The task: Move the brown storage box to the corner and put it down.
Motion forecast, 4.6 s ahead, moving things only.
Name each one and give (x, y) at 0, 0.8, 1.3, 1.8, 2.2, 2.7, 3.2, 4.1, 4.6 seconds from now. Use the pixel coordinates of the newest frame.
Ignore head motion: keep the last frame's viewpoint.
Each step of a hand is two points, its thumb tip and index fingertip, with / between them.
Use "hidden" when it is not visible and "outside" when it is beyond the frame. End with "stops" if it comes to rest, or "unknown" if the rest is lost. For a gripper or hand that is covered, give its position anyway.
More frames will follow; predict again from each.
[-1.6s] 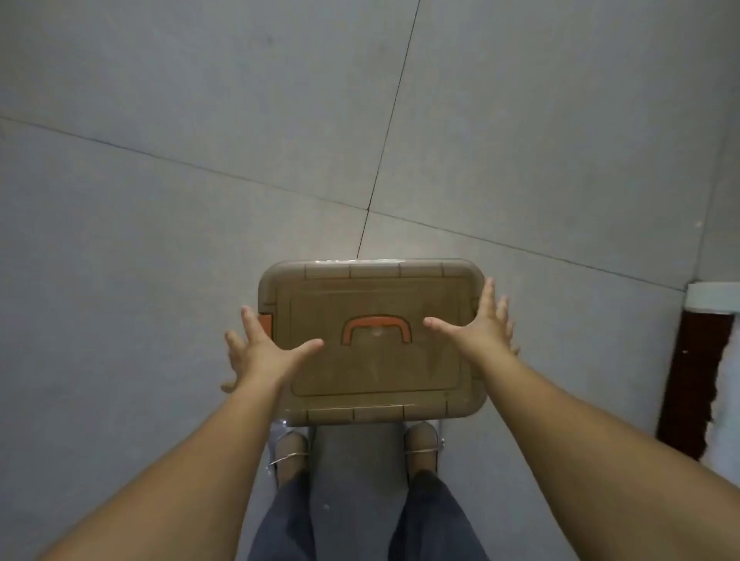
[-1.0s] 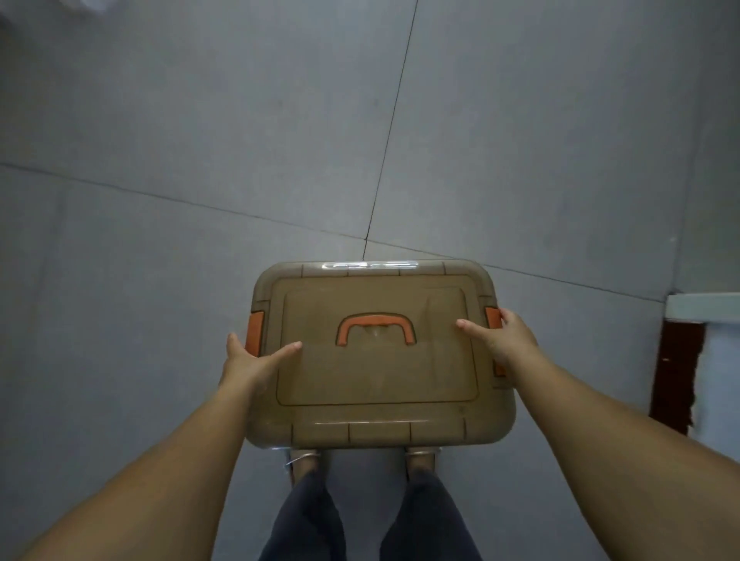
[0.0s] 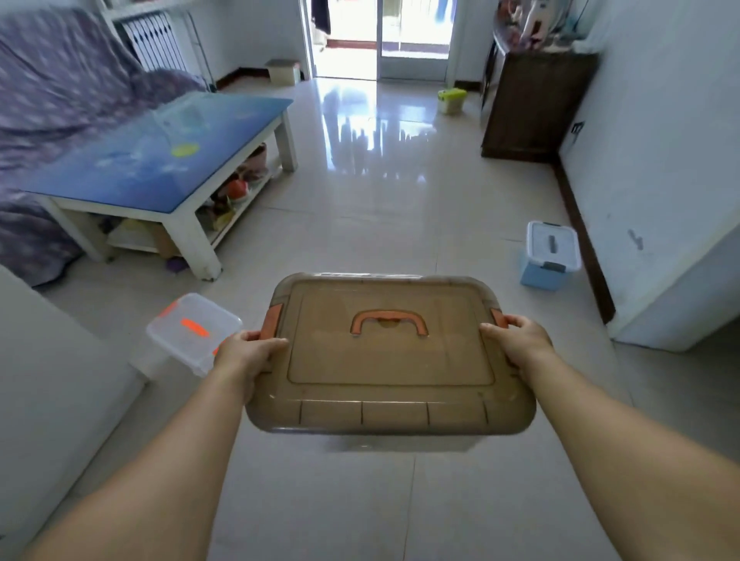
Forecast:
brown-lidded storage box: (390, 354) (360, 144) (343, 92) (337, 60) (327, 43) (324, 30) (300, 19) (286, 8) (278, 11)
left hand: (288, 346)/(273, 342) (308, 132)/(297, 137) (304, 78)/(295, 83) (305, 51)/(298, 56) (299, 35)/(293, 40) (300, 22)/(294, 28) (280, 12)/(274, 16) (272, 4)/(269, 6) (263, 10)/(262, 15)
right hand: (479, 325)/(497, 319) (408, 123)/(417, 126) (381, 78)/(390, 82) (365, 49)/(372, 53) (352, 34)/(358, 37) (344, 23)/(348, 26) (318, 13)/(322, 15) (300, 5)/(304, 7) (292, 10)/(296, 13)

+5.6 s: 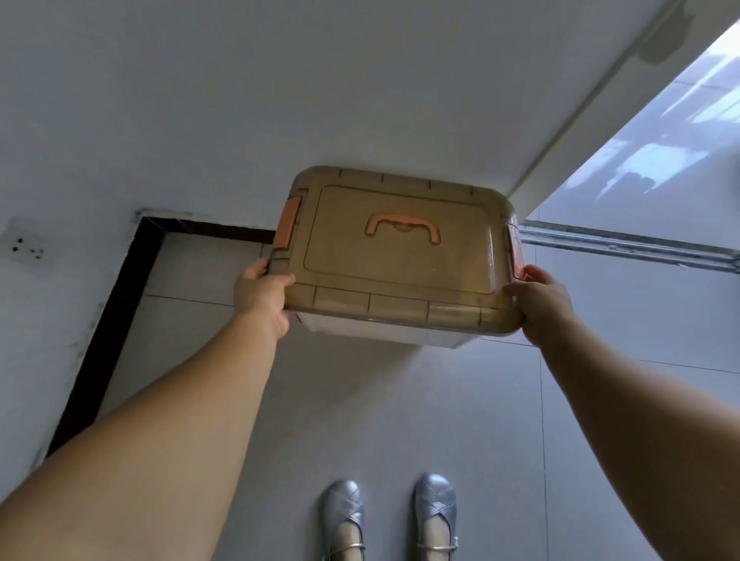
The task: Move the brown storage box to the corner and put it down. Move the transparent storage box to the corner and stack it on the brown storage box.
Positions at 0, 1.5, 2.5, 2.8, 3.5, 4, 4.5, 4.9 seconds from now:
left hand: (294, 278)/(273, 257) (452, 325)/(386, 298) unknown
right hand: (504, 290)/(512, 268) outside unknown

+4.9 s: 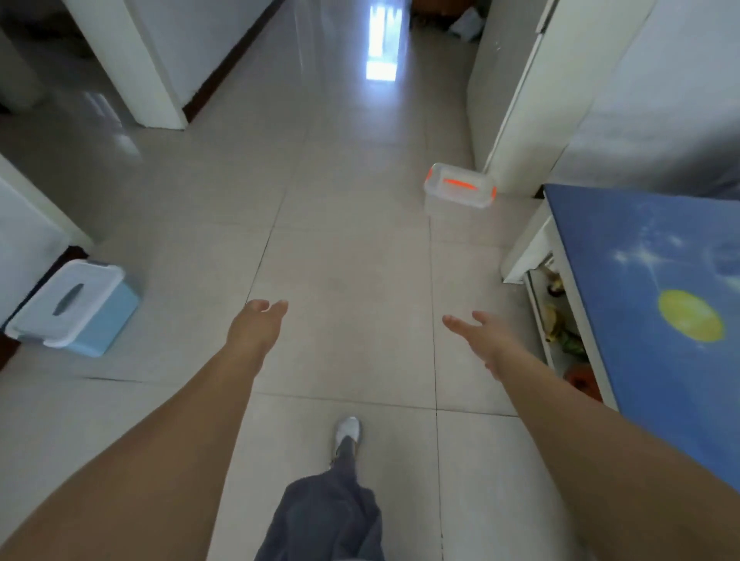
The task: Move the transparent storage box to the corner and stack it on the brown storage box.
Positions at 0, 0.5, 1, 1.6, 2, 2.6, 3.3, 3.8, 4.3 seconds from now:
transparent storage box with orange handle: (459, 191) (459, 191) (459, 191) (459, 191) (459, 191) (464, 188) (447, 113) (416, 99) (346, 176)
left hand: (284, 299)/(269, 303) (388, 136)/(375, 146) (437, 87)/(424, 97) (463, 125)/(445, 127) (454, 170)/(436, 165) (446, 173)/(430, 177) (428, 101)/(406, 108) (408, 93)/(387, 105) (365, 177)/(346, 203)
right hand: (444, 311)/(470, 308) (478, 165)/(497, 179) (502, 99)/(516, 115) (495, 135)/(506, 148) (490, 177)/(504, 189) (488, 179)/(501, 190) (474, 99)/(482, 107) (433, 78)/(436, 86) (351, 131)/(341, 148)

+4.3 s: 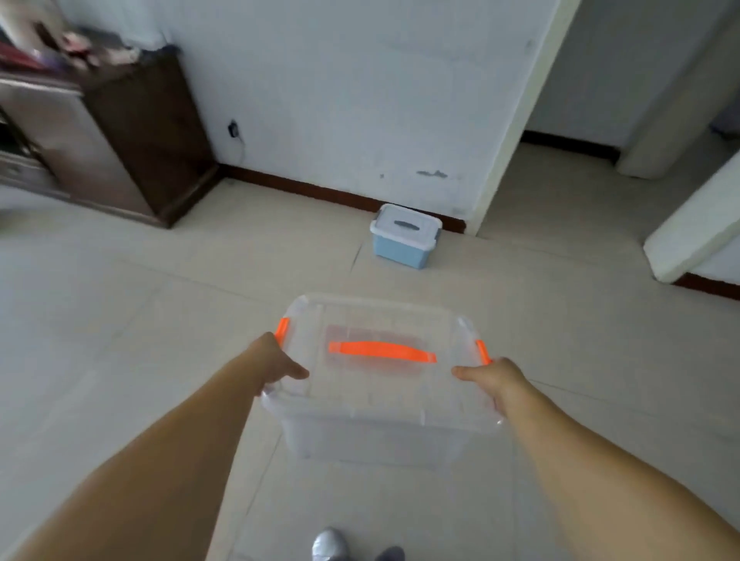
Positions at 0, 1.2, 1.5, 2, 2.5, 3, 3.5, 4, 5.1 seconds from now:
transparent storage box with orange handle: (382, 374) outside outside outside hidden hidden hidden hidden hidden
left hand: (311, 374)/(287, 353) outside outside outside unknown
right hand: (448, 376)/(463, 380) outside outside outside outside unknown

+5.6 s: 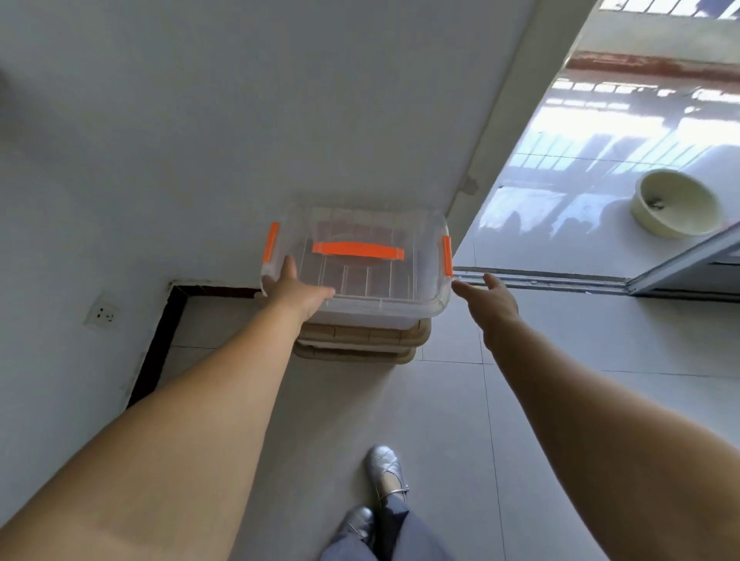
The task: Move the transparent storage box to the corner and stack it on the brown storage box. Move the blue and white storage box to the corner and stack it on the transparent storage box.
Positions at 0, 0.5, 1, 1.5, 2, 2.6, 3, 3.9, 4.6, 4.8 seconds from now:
left hand: (331, 286)/(284, 254) (627, 382)/(573, 312) outside outside outside unknown
right hand: (452, 276)/(484, 270) outside outside unknown

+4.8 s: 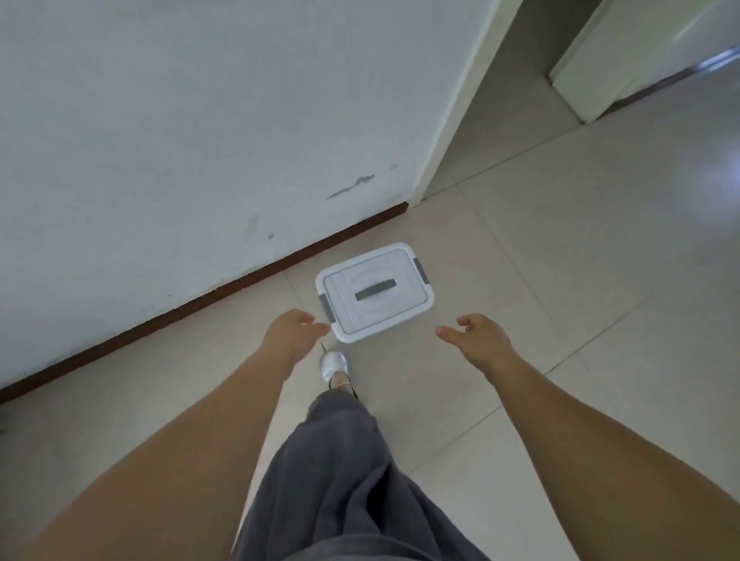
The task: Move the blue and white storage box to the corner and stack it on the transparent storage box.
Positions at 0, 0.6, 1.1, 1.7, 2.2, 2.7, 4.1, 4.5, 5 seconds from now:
blue and white storage box: (375, 291) (375, 291) (370, 290) (372, 285) (363, 260) (359, 230) outside outside hidden
left hand: (329, 324)/(314, 319) (343, 287)/(329, 290) (344, 303)/(326, 312) (325, 289)/(312, 306) (298, 284)/(286, 294) (328, 308)/(309, 301) outside unknown
right hand: (436, 326)/(457, 320) (421, 265)/(433, 261) (405, 273)/(414, 277) (411, 259)/(426, 269) (423, 231)/(427, 235) (428, 178)/(413, 177) outside outside unknown

